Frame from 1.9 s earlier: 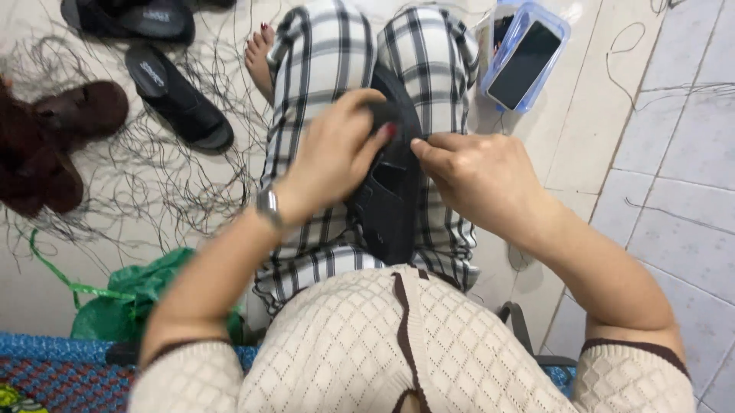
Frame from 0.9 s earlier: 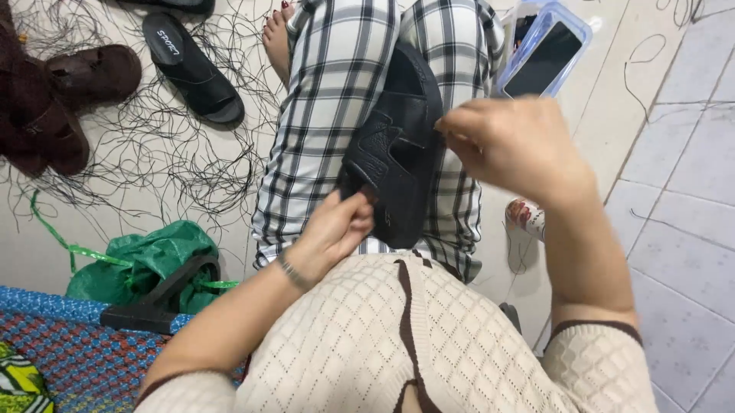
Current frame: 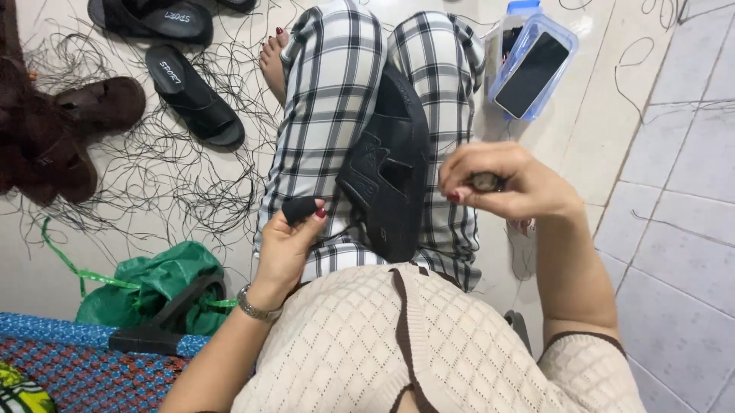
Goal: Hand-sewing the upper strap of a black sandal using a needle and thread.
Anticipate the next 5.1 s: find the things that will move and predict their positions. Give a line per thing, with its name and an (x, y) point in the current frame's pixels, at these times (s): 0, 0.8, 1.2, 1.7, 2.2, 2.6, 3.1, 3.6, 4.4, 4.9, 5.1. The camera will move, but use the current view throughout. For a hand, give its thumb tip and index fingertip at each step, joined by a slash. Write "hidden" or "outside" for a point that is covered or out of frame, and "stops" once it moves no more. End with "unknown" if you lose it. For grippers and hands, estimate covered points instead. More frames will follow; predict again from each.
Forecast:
wooden-handled sewing awl: (485, 181) (485, 163) (485, 157) (474, 161) (467, 142) (463, 145) (458, 148) (452, 152) hidden hidden hidden
left hand: (324, 214)/(320, 198) (219, 241)/(202, 235) (342, 240)/(329, 247) (346, 255)/(330, 273) (352, 136)/(324, 145) (420, 123)/(384, 125) (415, 117)/(386, 121) (354, 196)/(353, 185) (351, 236)/(338, 247) (387, 194)/(387, 179) (387, 198)/(385, 187)

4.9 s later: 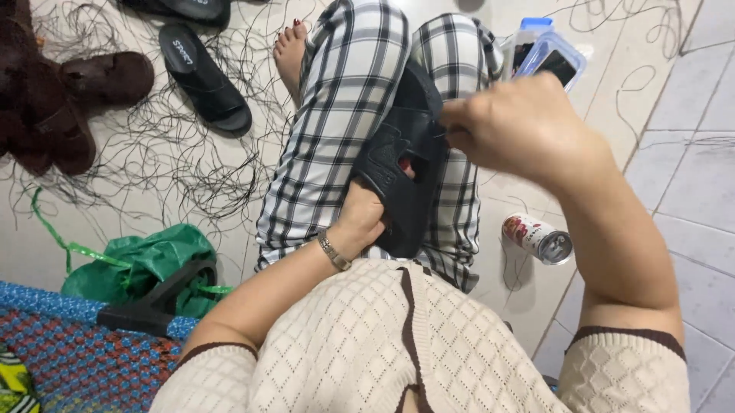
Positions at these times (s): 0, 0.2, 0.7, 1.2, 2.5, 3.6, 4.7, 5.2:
wooden-handled sewing awl: hidden hidden (475, 143) hidden (462, 136) hidden (464, 147) (491, 172)
left hand: (391, 190)/(393, 176) (392, 194)/(391, 183) (390, 198)/(391, 181) (392, 192)/(390, 180) (391, 187)/(389, 172) (384, 202)/(380, 191) (387, 199)/(389, 187) (400, 187)/(401, 174)
right hand: (461, 131)/(458, 133) (562, 174)/(533, 153) (487, 150)/(453, 137) (479, 136)/(454, 143) (470, 149)/(450, 126) (463, 131)/(476, 153) (488, 157)/(447, 139) (464, 138)/(454, 149)

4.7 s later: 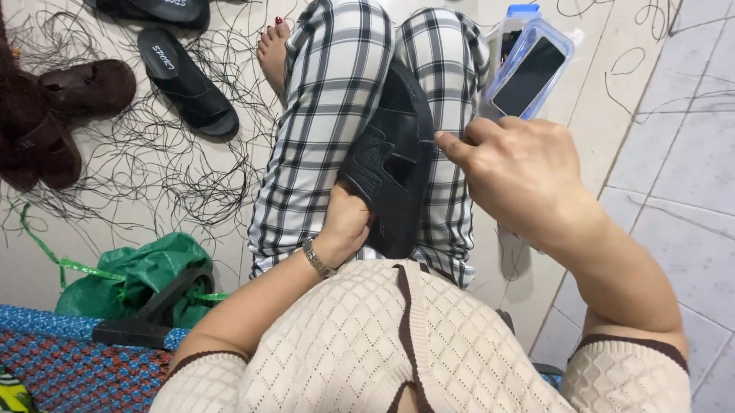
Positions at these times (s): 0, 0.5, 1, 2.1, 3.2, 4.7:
wooden-handled sewing awl: (459, 140) (488, 165) (519, 191) (718, 177) (493, 149) (550, 161)
left hand: (383, 194)/(384, 182) (395, 182)/(396, 168) (303, 202)/(296, 188) (281, 200)/(266, 178) (332, 243)/(310, 267) (458, 175)/(466, 172)
right hand: (484, 149)/(442, 132) (459, 130)/(449, 142) (507, 186)/(496, 173) (697, 156)/outside (460, 136)/(462, 145) (538, 157)/(538, 144)

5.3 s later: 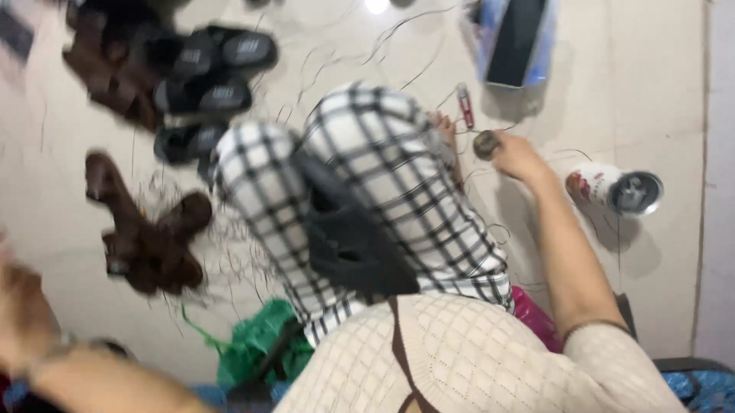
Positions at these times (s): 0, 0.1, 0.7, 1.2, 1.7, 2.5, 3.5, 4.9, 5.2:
black slide sandal: (350, 232) (350, 232) (353, 224) (357, 217) (354, 220) (323, 215) (338, 208) (344, 213) (344, 213)
wooden-handled sewing awl: (496, 143) (502, 138) (415, 215) (421, 216) (429, 214) (384, 225) (494, 244) (450, 203) (434, 200)
black sewing thread: hidden hidden hidden hidden hidden hidden (438, 220) hidden (399, 202)
left hand: (28, 244)/(40, 257) (59, 239)/(36, 248) (330, 201)/(302, 187) (355, 180)/(322, 166) (360, 180)/(323, 167) (298, 225)/(259, 238) (338, 221)/(310, 167) (293, 213)/(281, 220) (311, 242)/(292, 255)
right hand: (498, 148)/(494, 127) (495, 147)/(484, 124) (419, 214)/(369, 212) (442, 223)/(380, 204) (442, 225)/(386, 203) (383, 231)/(386, 221) (493, 264)/(474, 227) (441, 205)/(419, 171) (393, 203)/(400, 205)

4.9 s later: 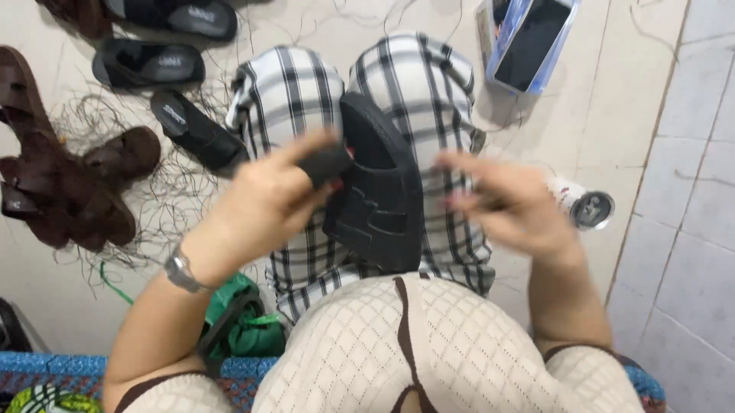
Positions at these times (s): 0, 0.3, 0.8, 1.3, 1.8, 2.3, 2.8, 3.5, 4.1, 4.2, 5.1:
black slide sandal: (377, 189) (377, 189) (377, 189) (379, 196) (386, 205) (385, 204) (386, 203) (376, 188) (383, 196) (377, 198) (377, 198)
wooden-handled sewing awl: (485, 200) (476, 193) (465, 201) (469, 201) (449, 216) (447, 207) (434, 201) (421, 219) (515, 249) (512, 234) hidden
black sewing thread: hidden (419, 192) (298, 149) (300, 111) (300, 111) hidden hidden hidden (451, 213) (452, 217) (506, 195)
left hand: (325, 182)/(307, 187) (341, 217)/(314, 228) (238, 100)/(225, 117) (386, 150)/(355, 127) (401, 190)/(367, 180) (399, 187)/(366, 182) (394, 188)/(370, 180) (355, 191)/(372, 187) (360, 188)/(349, 173) (345, 164)/(351, 139) (216, 124)/(196, 148)
right hand: (472, 201)/(462, 163) (434, 189)/(437, 193) (456, 211)/(429, 188) (483, 210)/(425, 184) (467, 222)/(421, 181) (463, 230)/(421, 182) (454, 227)/(423, 188) (411, 222)/(416, 202) (508, 268)/(493, 229) (493, 251)/(487, 229) unknown

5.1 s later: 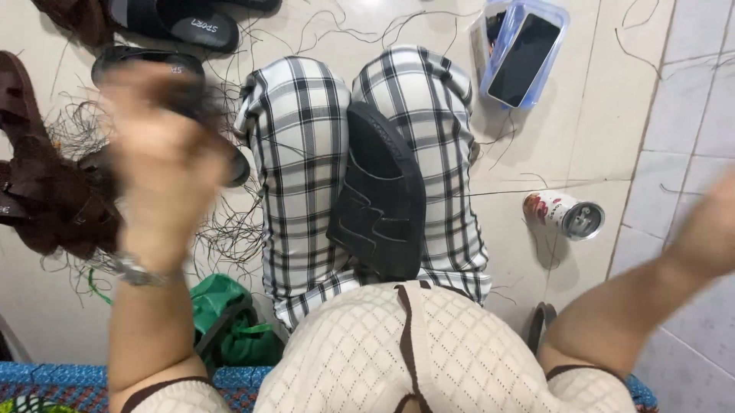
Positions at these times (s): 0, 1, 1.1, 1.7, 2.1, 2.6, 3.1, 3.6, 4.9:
black slide sandal: (379, 195) (384, 199) (380, 200) (358, 167) (358, 177) (359, 174) (366, 176) (377, 177) (376, 148)
wooden-handled sewing awl: hidden (415, 148) (411, 165) (395, 158) (408, 168) (443, 204) (447, 204) (447, 205) (418, 219)
left hand: (219, 119)/(199, 142) (343, 258)/(334, 262) (356, 253)/(347, 259) (354, 226)/(324, 252) (334, 245)/(312, 262) (347, 154)/(302, 155) (381, 160)/(359, 137) (404, 150)/(370, 133) (350, 205)/(371, 203)

